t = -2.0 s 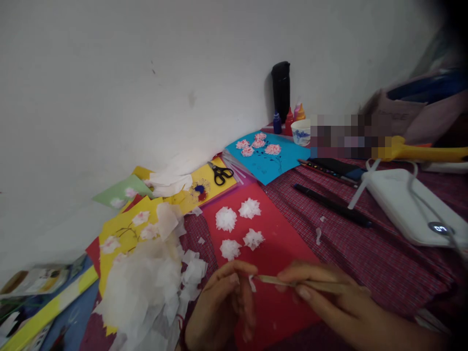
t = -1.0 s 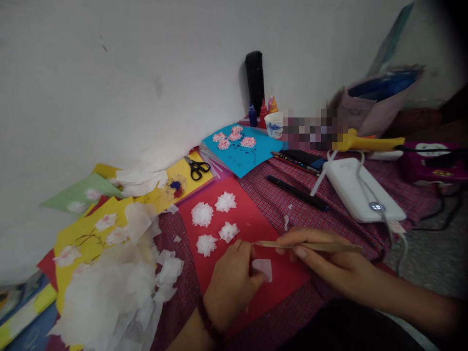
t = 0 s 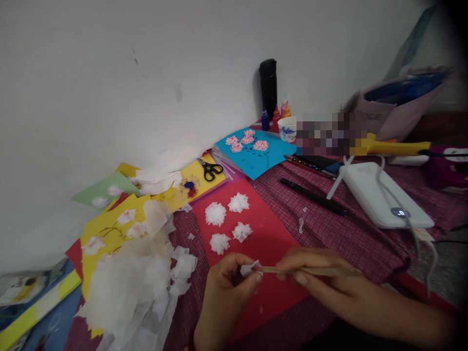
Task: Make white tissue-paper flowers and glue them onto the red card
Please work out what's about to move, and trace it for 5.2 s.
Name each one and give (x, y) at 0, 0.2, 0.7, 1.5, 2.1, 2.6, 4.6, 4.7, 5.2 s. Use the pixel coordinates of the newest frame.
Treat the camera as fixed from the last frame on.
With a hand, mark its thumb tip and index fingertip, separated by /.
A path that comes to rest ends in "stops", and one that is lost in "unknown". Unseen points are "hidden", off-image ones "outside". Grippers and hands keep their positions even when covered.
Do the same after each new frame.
flat wooden stick: (311, 271) (308, 267) (296, 261) (293, 262) (308, 225) (281, 247) (295, 285) (293, 296) (274, 286)
small white tissue square: (252, 269) (251, 271) (251, 265) (262, 244) (269, 231) (253, 237) hidden hidden hidden
small white tissue square: hidden hidden hidden hidden hidden hidden (189, 275) (209, 269) (233, 267)
left hand: (261, 276)/(258, 271) (236, 265)/(244, 257) (255, 267)/(250, 269) (257, 287)/(264, 286) (248, 231)/(249, 236) (244, 228)/(244, 232) (187, 273)/(191, 279) (208, 267)/(211, 274) (230, 265)/(236, 265)
right hand: (293, 274)/(275, 276) (291, 270)/(274, 273) (282, 266)/(269, 270) (280, 256)/(271, 269) (292, 224)/(281, 235) (277, 253)/(261, 251) (285, 298)/(263, 277) (284, 305)/(258, 288) (275, 295)/(252, 294)

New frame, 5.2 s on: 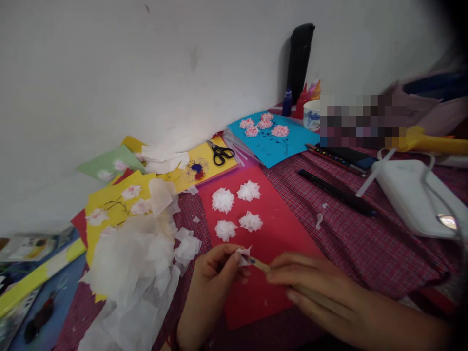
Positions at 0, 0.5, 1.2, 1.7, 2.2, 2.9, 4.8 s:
flat wooden stick: (292, 284) (308, 273) (323, 266) (296, 316) (317, 264) (294, 262) hidden
small white tissue square: (244, 256) (244, 255) (260, 265) (278, 314) (267, 269) (258, 233) hidden
left hand: (239, 253)/(245, 254) (241, 274)/(243, 244) (257, 275)/(263, 275) unknown
right hand: (292, 293)/(266, 288) (294, 277)/(276, 275) (300, 258)/(293, 277) (318, 319)/(307, 333) (303, 265)/(291, 272) (287, 259)/(265, 257) unknown

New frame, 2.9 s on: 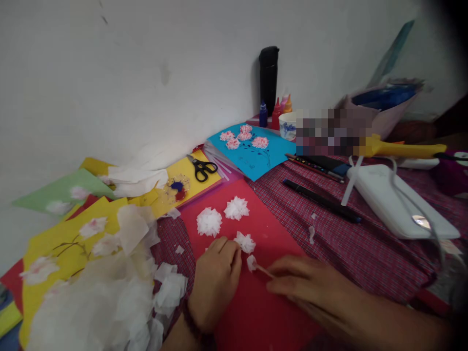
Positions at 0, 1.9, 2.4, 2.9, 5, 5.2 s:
flat wooden stick: (296, 297) hidden hidden (305, 329) (302, 293) (315, 259)
small white tissue square: hidden hidden (179, 302) (244, 295) (275, 330) (278, 278)
left hand: (235, 252)/(239, 258) (157, 315)/(155, 304) (176, 298)/(176, 305) (242, 289)/(243, 290) (261, 322)/(264, 293) (243, 271)/(250, 255)

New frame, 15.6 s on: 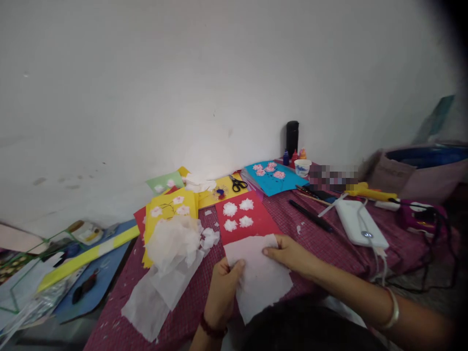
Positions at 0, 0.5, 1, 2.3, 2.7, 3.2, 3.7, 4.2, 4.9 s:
large white tissue sheet: (257, 275) (261, 284) (250, 277) (260, 270) (262, 266) (261, 261) (266, 279) (261, 265) (262, 272)
left hand: (248, 259)/(250, 253) (237, 257)/(238, 251) (245, 260)/(241, 249) (249, 265)/(251, 263) (240, 257)/(243, 249) (242, 260)/(242, 248) (219, 246)/(244, 247) (241, 258)/(246, 254) (227, 264)/(228, 261)

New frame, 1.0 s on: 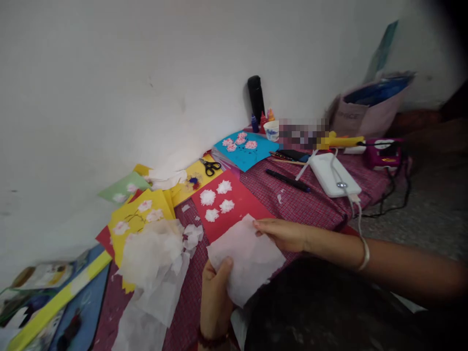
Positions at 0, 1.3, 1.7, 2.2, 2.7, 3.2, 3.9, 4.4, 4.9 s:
large white tissue sheet: (245, 258) (252, 250) (254, 246) (251, 242) (259, 256) (253, 244) (255, 249) (262, 233) (247, 239)
left hand: (230, 257)/(226, 244) (236, 261)/(239, 255) (224, 258)/(227, 245) (227, 261)/(225, 244) (198, 255)/(228, 242) (227, 255)/(232, 247) (214, 266)/(215, 261) (221, 249)/(229, 231) (232, 249)/(232, 240)

